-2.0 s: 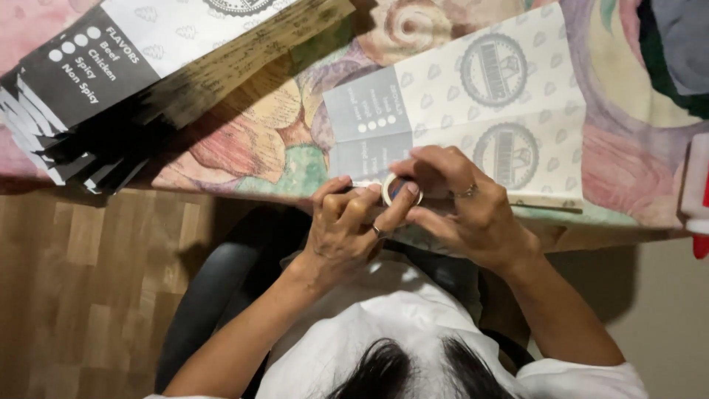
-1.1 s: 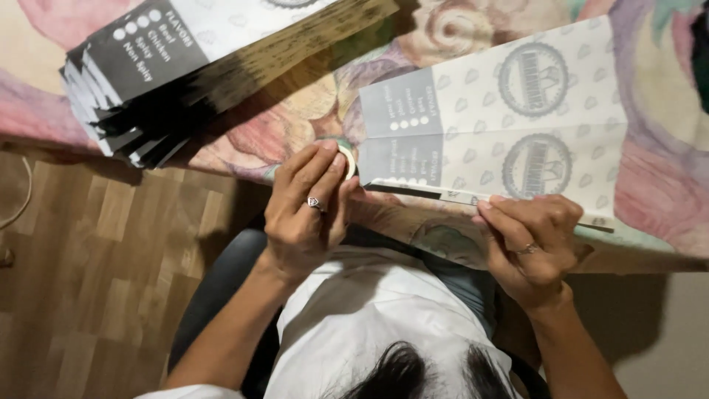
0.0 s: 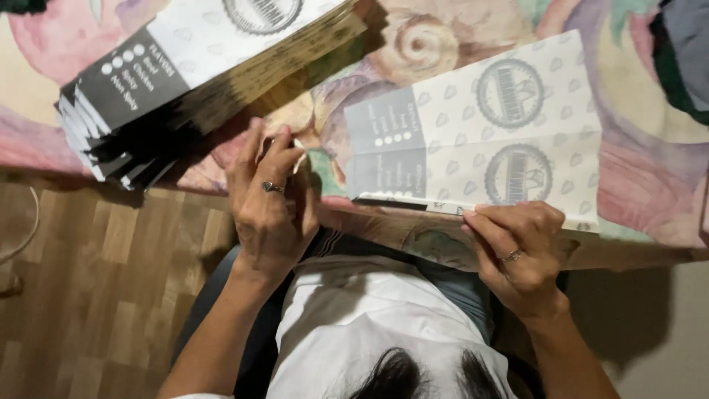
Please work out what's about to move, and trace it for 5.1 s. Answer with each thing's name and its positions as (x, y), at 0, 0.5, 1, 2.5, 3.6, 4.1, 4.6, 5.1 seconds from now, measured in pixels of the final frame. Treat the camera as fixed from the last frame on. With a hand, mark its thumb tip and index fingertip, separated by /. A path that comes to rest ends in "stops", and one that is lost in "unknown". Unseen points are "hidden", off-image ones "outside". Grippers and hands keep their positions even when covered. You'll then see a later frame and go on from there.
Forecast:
small roll of tape: (298, 156) (283, 154) stops
bunch of printed shawarma wrapper sheets: (476, 139) (506, 140) (510, 150) (505, 181) (493, 180) (495, 181) (493, 184) (496, 179)
left hand: (306, 168)/(303, 148) (445, 152)/(413, 107) (428, 110)/(450, 100) (442, 212)/(442, 207) (425, 207)/(429, 200) (418, 203)/(424, 206) (415, 206)/(396, 228) (426, 197)/(420, 202)
right hand: (465, 219)/(467, 215) (470, 221)/(475, 217) (482, 220)/(479, 222) (473, 231)/(467, 223) (535, 227)/(519, 215) (530, 227)/(528, 215) (528, 234)/(532, 223) (568, 231)/(565, 225)

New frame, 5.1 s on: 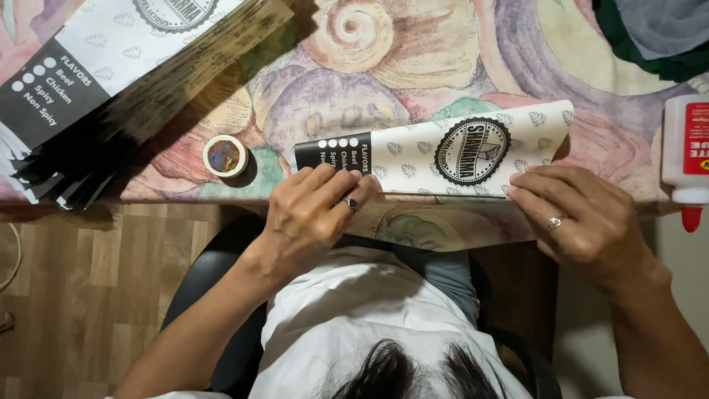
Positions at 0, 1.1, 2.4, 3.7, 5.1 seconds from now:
bunch of printed shawarma wrapper sheets: (438, 153) (436, 158) (431, 157) (456, 149) (425, 160)
left hand: (368, 180)/(363, 186) (382, 205)/(393, 179) (395, 209)/(408, 182) (427, 223)/(444, 197) (375, 179)/(426, 177)
right hand: (517, 196)/(513, 190) (517, 214)/(496, 191) (500, 206)/(486, 192) (283, 168)/(262, 151) (443, 148)/(426, 129)

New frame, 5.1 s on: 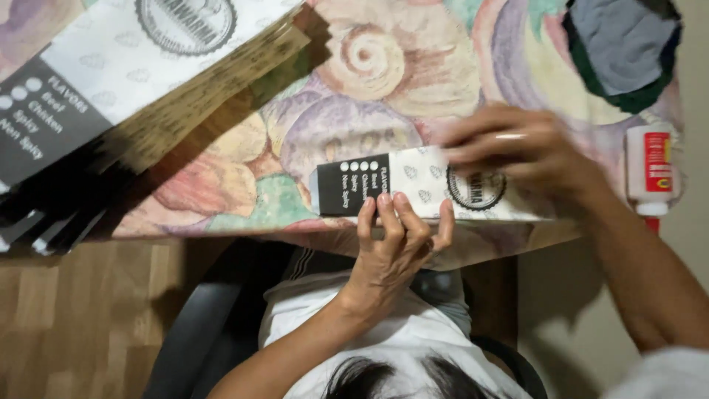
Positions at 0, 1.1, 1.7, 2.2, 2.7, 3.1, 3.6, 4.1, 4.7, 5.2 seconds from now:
small roll of tape: hidden hidden hidden (539, 117) (551, 109) (561, 103) (573, 95) stops
bunch of printed shawarma wrapper sheets: (441, 184) (432, 181) (442, 178) (439, 177) (447, 170) (439, 179) (442, 175) (457, 171) (479, 144) (404, 124)
left hand: (388, 201)/(446, 201) (394, 210)/(442, 203) (390, 203)/(445, 202) (390, 202)/(443, 200) (420, 230)/(435, 225) (400, 216)/(447, 202) (413, 210)/(453, 188) (423, 219)/(427, 161) (426, 186)/(433, 129) (365, 221)/(335, 93)
right hand: (464, 174)/(451, 157) (437, 172)/(420, 166) (543, 123)/(553, 98) (530, 140)/(539, 122) (303, 198)/(292, 193) (553, 119)/(559, 107) (522, 221)/(523, 198) (548, 199)/(541, 192) (677, 84)/(701, 10) (459, 92)/(469, 64)

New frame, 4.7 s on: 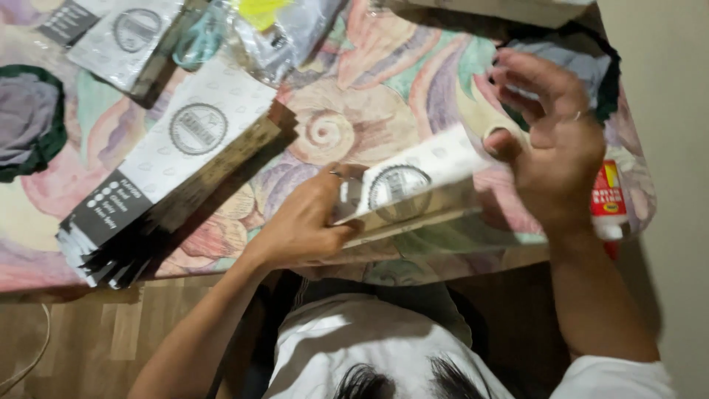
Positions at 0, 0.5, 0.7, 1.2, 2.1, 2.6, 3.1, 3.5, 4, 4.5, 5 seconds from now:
bunch of printed shawarma wrapper sheets: (399, 191) (332, 183) (307, 187) (271, 197) outside (101, 265) (160, 243) (99, 291) (49, 332) (159, 262) (168, 268)
folded shawarma wrapper: hidden hidden hidden (290, 134) (153, 137) (102, 151) (102, 151) hidden hidden hidden hidden
folded shawarma wrapper: hidden hidden hidden hidden hidden hidden (215, 170) (182, 153) (157, 153) stops
folded shawarma wrapper: hidden hidden hidden hidden hidden hidden hidden hidden hidden (209, 194) (231, 188)
left hand: (355, 227)/(365, 182) (307, 256)/(279, 168) (282, 259)/(250, 179) (240, 265)/(206, 193) outside (100, 341)/(33, 293) (151, 300)/(89, 254) (103, 368)/(39, 320) (67, 398)/outside (158, 317)/(91, 273) (157, 321)/(96, 281)
right hand: (479, 144)/(493, 91) (373, 155)/(377, 135) (353, 149)/(350, 131) (322, 155)/(313, 134) (272, 68)/(262, 69) (222, 77)/(218, 75) (220, 176)/(212, 159) (256, 94)/(253, 101) (244, 69)/(243, 67) (214, 200)/(205, 188) (233, 190)/(216, 179)

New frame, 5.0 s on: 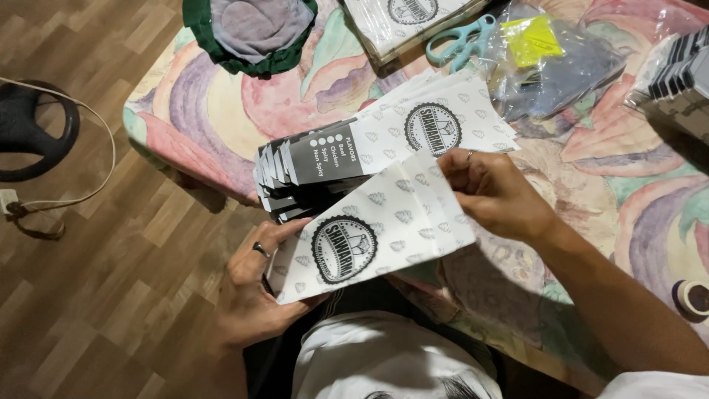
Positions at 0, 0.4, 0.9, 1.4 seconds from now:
bunch of printed shawarma wrapper sheets: (354, 241) (328, 240) (151, 249) (313, 242)
folded shawarma wrapper: (443, 202) (437, 178) (394, 119) (389, 125)
left hand: (330, 286)/(307, 223) (304, 288)/(281, 228) (145, 332)/(90, 287) (288, 293)/(265, 229)
right hand: (436, 200)/(426, 182) (450, 174)/(434, 157) (489, 98)/(492, 116) (415, 185)/(416, 170)

